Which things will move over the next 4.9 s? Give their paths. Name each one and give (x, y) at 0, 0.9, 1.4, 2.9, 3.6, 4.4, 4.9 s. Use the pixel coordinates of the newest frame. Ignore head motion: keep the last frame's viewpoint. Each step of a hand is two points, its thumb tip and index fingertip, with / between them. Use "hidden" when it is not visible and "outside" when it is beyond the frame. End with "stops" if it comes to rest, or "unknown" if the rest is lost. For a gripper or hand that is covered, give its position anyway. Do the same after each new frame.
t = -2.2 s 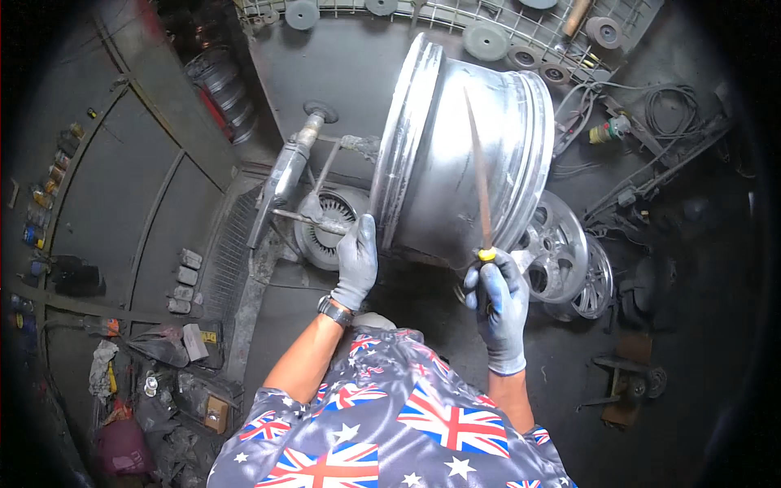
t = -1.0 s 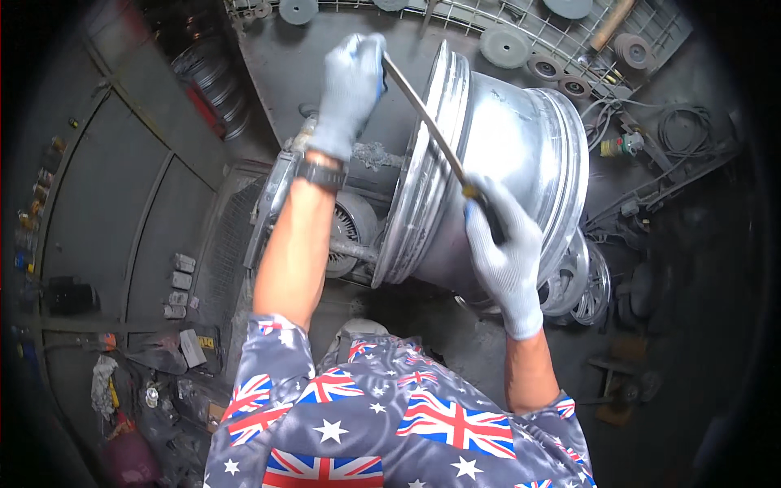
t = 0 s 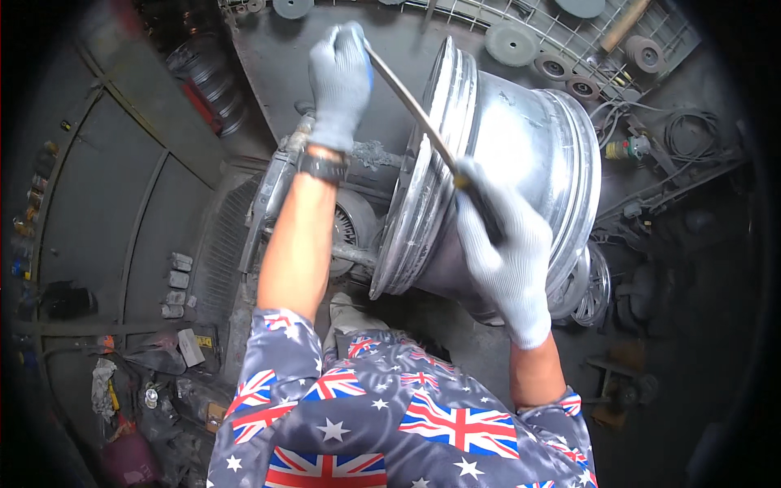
metal hand file with black and yellow handle: (431, 132) (440, 142) (438, 133) (438, 126) (464, 197) (449, 176) (456, 203)
left hand: (351, 30)/(364, 54) (367, 38)/(382, 62) (363, 27)/(376, 48) (352, 26)/(366, 43) (383, 68)/(396, 93) (370, 50)/(385, 68) (371, 65)/(385, 81)
right hand: (470, 211)/(469, 170) (476, 223)/(483, 185) (475, 216)/(481, 173) (477, 211)/(482, 173) (501, 274)/(505, 237) (485, 248)/(492, 210) (486, 266)/(492, 232)

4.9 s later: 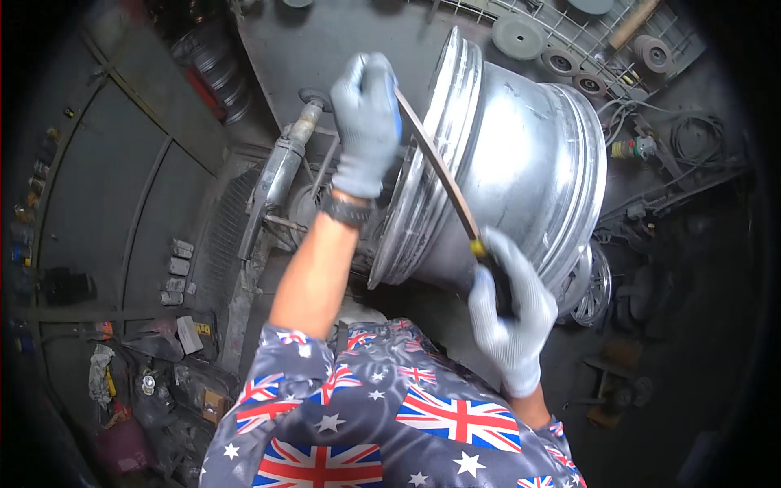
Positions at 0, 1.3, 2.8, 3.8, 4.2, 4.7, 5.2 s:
metal hand file with black and yellow handle: (454, 193) (428, 191) (466, 185) (441, 127) (458, 167) (444, 148) (432, 127)
left hand: (369, 50)/(383, 66) (336, 55)/(345, 78) (377, 55)/(390, 76) (351, 28)/(365, 49) (362, 42)/(376, 64) (357, 34)/(369, 55) (347, 23)/(357, 48)
right hand: (484, 260)/(491, 224) (468, 256)/(477, 226) (500, 259)/(510, 238) (491, 208)/(498, 186) (493, 240)/(502, 221) (488, 231)/(496, 212) (479, 209)/(486, 192)

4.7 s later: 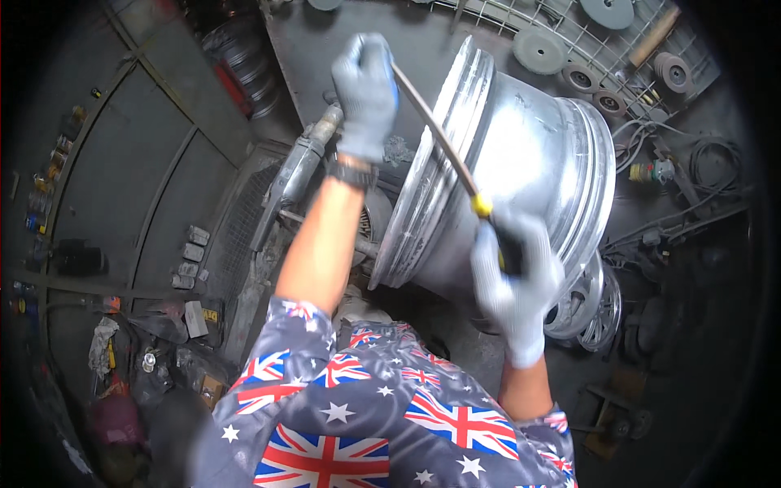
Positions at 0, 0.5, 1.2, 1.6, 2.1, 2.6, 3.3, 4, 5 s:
metal hand file with black and yellow handle: (453, 156) (442, 135) (462, 216) (466, 210) (469, 207) (458, 171) (461, 194) (437, 139) (472, 190)
left hand: (379, 42)/(389, 63) (370, 30)/(379, 55) (395, 76)/(403, 101) (392, 72)/(402, 96) (385, 75)/(397, 96) (373, 59)/(384, 81) (368, 71)/(385, 89) (359, 44)/(370, 66) (392, 61)/(399, 91)
right hand: (489, 241)/(497, 223) (481, 218)/(489, 202) (488, 288)/(499, 271) (493, 283)/(505, 265) (501, 277)/(510, 259) (494, 249)/(502, 225) (497, 262)/(503, 239) (481, 217)/(489, 194) (508, 265)/(521, 251)

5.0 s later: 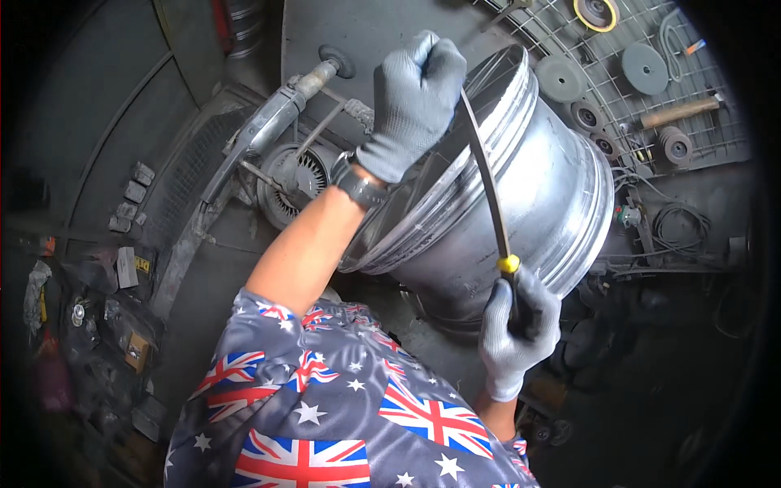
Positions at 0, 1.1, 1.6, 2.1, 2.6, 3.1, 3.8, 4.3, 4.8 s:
metal hand file with black and yellow handle: (492, 195) (482, 140) (488, 176) (488, 199) (489, 198) (482, 177) (475, 162) (494, 191) (485, 205)
left hand: (448, 37)/(439, 69) (431, 2)/(423, 34) (442, 20)/(432, 51) (448, 40)/(441, 70) (445, 37)/(442, 67) (437, 23)/(430, 53) (430, 8)/(426, 39) (444, 29)/(441, 61) (444, 40)/(438, 72)
right hand: (503, 275)/(521, 265) (499, 226)/(515, 211) (502, 255)/(518, 239) (499, 275)/(516, 260) (499, 276)/(515, 259) (496, 258)/(511, 243) (492, 245)/(508, 230) (507, 267)/(523, 253) (501, 279)/(514, 267)

